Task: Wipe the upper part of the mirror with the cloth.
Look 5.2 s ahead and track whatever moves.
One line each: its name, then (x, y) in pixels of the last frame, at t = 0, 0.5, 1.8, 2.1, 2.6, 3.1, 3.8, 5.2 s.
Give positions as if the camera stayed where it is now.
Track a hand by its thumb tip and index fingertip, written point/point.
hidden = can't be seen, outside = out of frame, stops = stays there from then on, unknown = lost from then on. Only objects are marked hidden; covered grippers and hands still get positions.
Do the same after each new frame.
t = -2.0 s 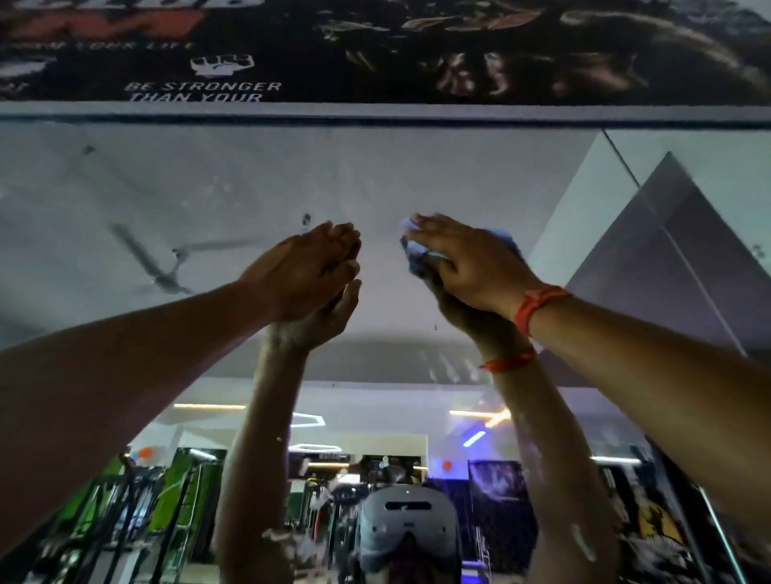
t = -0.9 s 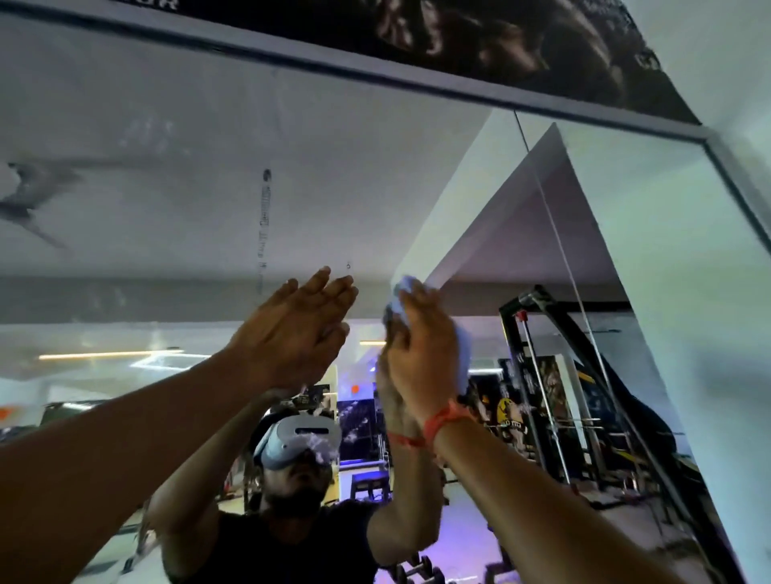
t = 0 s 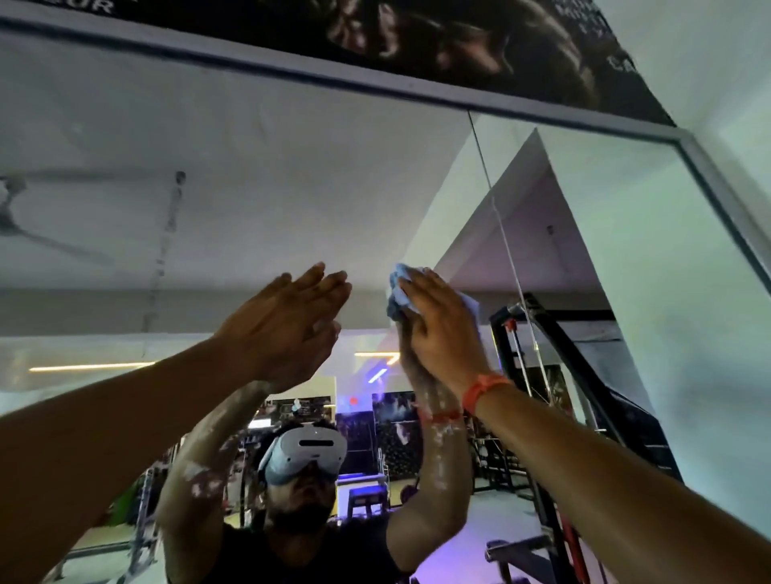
light blue cloth: (429, 299) (496, 291) (300, 312) (155, 301) (109, 267) outside (106, 151) (104, 141)
left hand: (333, 320)/(348, 282) (334, 310)/(344, 270) (41, 336)/(102, 290) outside outside outside outside outside
right hand: (416, 309)/(404, 277) (484, 298)/(474, 268) (272, 311)/(275, 271) (117, 314)/(93, 276) (69, 265)/(70, 228) outside (93, 164)/(106, 141) (63, 134)/(78, 119)

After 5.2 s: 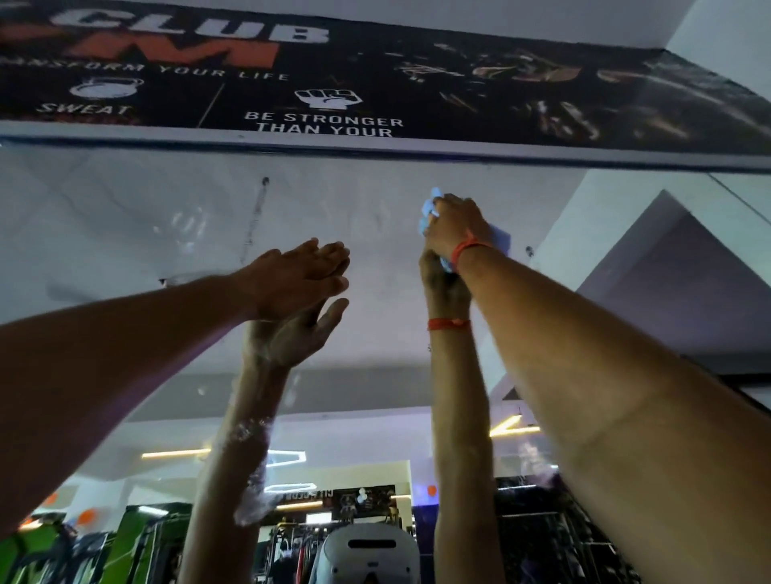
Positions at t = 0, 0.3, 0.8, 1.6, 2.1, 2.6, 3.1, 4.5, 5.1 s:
light blue cloth: (460, 229) (406, 234) (425, 288) (287, 391) (229, 401) (310, 415) (214, 503) (71, 420) (208, 272)
left hand: (340, 282)/(343, 247) (339, 280)/(344, 248) (296, 307)/(306, 271) (154, 376)/(203, 325) (85, 415)/(157, 356) (73, 441)/(137, 364) (62, 481)/(124, 393) outside (12, 314)/(41, 265)
right hand: (435, 226)/(431, 214) (388, 237)/(377, 218) (402, 295)/(381, 274) (224, 394)/(232, 357) (179, 410)/(174, 367) (270, 402)/(280, 370) (173, 534)/(128, 485) (13, 422)/(35, 368) (166, 256)/(201, 246)

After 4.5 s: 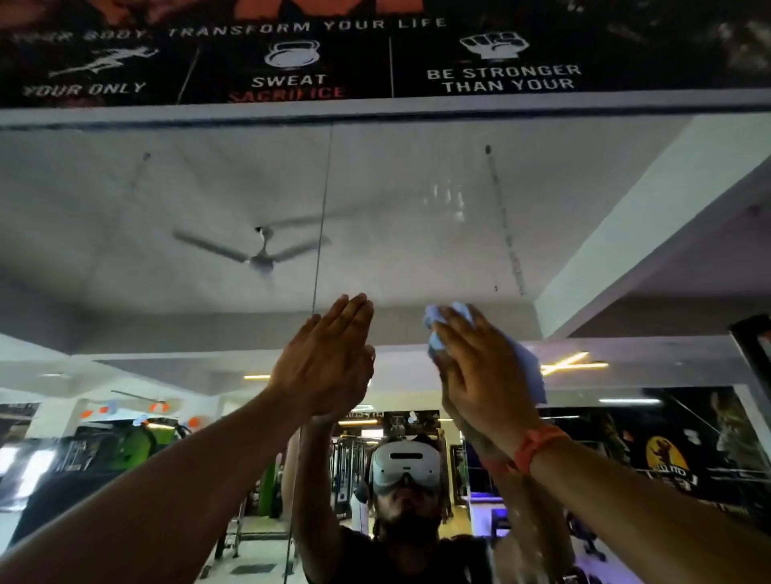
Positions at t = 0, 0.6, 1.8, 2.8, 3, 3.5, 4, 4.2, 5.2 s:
light blue cloth: (482, 347) (497, 239) (486, 196) (462, 203) (447, 204) (483, 241) (483, 342) (397, 480) (366, 458)
left hand: (367, 345)/(373, 299) (371, 274)/(371, 236) (379, 237)/(377, 205) (375, 245)/(374, 210) (376, 247)/(374, 211) (375, 270)/(369, 234) (334, 355)/(342, 315) (322, 409)/(337, 364) (262, 553)/(276, 484)
right hand: (444, 347)/(435, 313) (473, 228)/(476, 217) (463, 187)/(461, 175) (438, 200)/(435, 181) (435, 197)/(422, 178) (471, 236)/(463, 219) (446, 334)/(447, 304) (358, 514)/(330, 478) (346, 477)/(326, 438)

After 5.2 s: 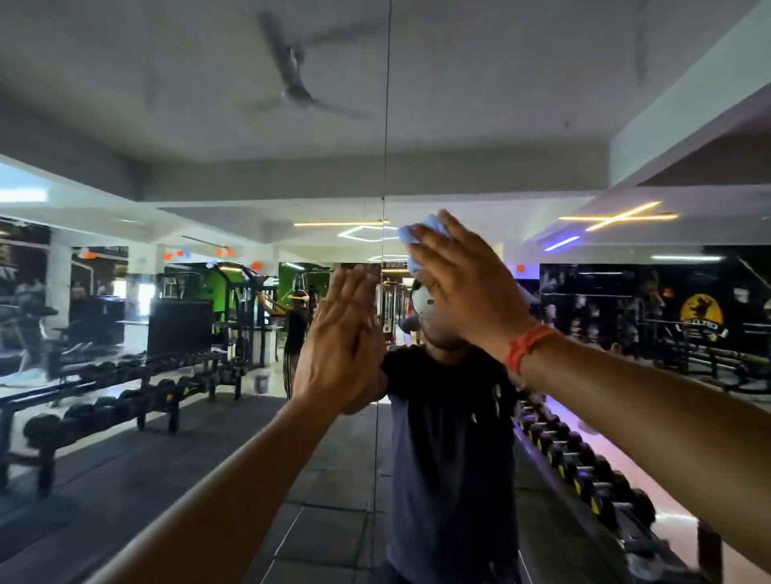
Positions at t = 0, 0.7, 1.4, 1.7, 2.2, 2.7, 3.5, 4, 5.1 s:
light blue cloth: (446, 255) (493, 247) (556, 315) (538, 332) (621, 290) (628, 305) (535, 396) (500, 427) (591, 404)
left hand: (362, 318)/(366, 273) (389, 349)/(386, 302) (464, 311)/(481, 270) (472, 270)/(486, 237) (475, 275)/(490, 238) (496, 297)/(518, 263) (466, 354)/(489, 323) (465, 366)/(487, 331) (489, 387)/(515, 346)
right hand: (426, 270)/(409, 237) (484, 259)/(465, 232) (556, 333)/(533, 299) (534, 349)/(517, 314) (618, 308)/(604, 269) (605, 327)/(616, 286) (530, 416)/(524, 378) (511, 442)/(485, 416) (583, 428)/(568, 393)

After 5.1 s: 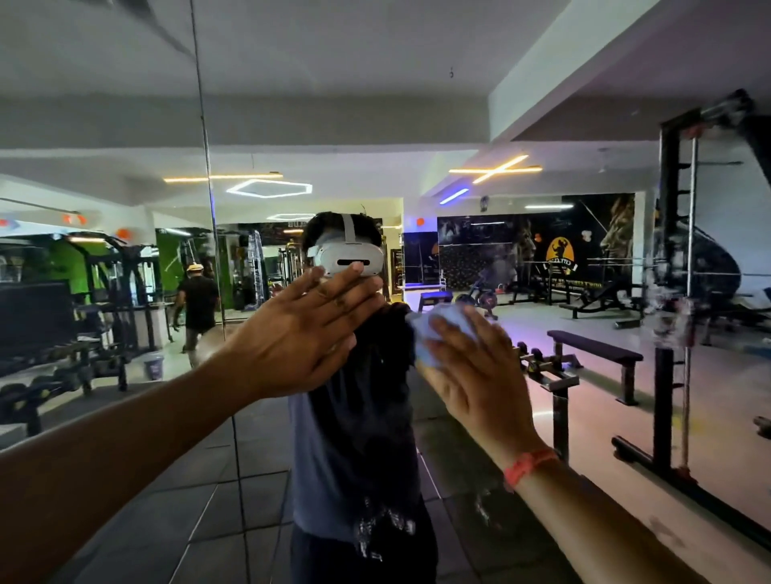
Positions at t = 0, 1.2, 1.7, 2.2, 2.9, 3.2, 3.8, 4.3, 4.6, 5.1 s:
light blue cloth: (448, 335) (476, 324) (468, 369) (495, 292) (474, 330) (531, 200) (379, 261) (282, 187) (344, 56) (337, 56)
left hand: (351, 333)/(375, 286) (368, 347)/(387, 300) (389, 360)/(411, 317) (404, 323)/(410, 270) (417, 286)/(423, 236) (394, 294)/(397, 243) (311, 223)/(307, 170) (233, 233)/(225, 176) (230, 270)/(219, 212) (257, 321)/(238, 263)
right hand: (443, 358)/(427, 327) (485, 347)/(456, 326) (471, 386)/(435, 375) (480, 319)/(473, 275) (469, 347)/(446, 325) (511, 217)/(507, 182) (376, 279)/(343, 254) (274, 208)/(246, 173) (334, 74)/(310, 32) (325, 71)/(310, 22)

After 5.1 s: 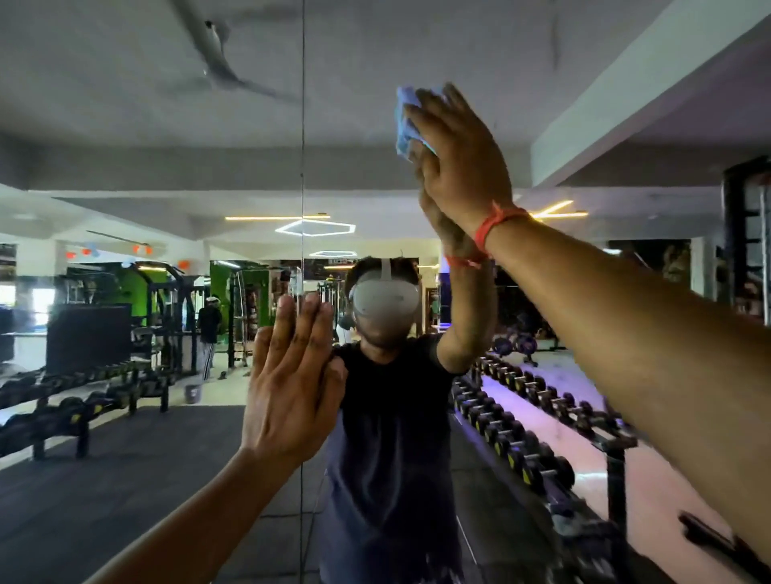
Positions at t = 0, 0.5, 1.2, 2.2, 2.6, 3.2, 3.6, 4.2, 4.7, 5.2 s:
light blue cloth: (424, 124) (625, 312) (592, 401) outside outside (683, 386) outside (737, 430) outside outside
left hand: (333, 359)/(322, 303) (368, 442)/(381, 389) (524, 362)/(544, 322) (650, 344)/(674, 312) (639, 335)/(664, 315) (629, 343)/(655, 321) (650, 353)/(678, 326) (684, 344)/(698, 319) (681, 334)/(703, 303) (677, 350)/(688, 313)
right hand: (412, 136)/(403, 97) (614, 324)/(624, 290) (592, 417)/(572, 394) outside outside (660, 402)/(660, 369) outside (732, 452)/(732, 420) outside outside/(757, 440)

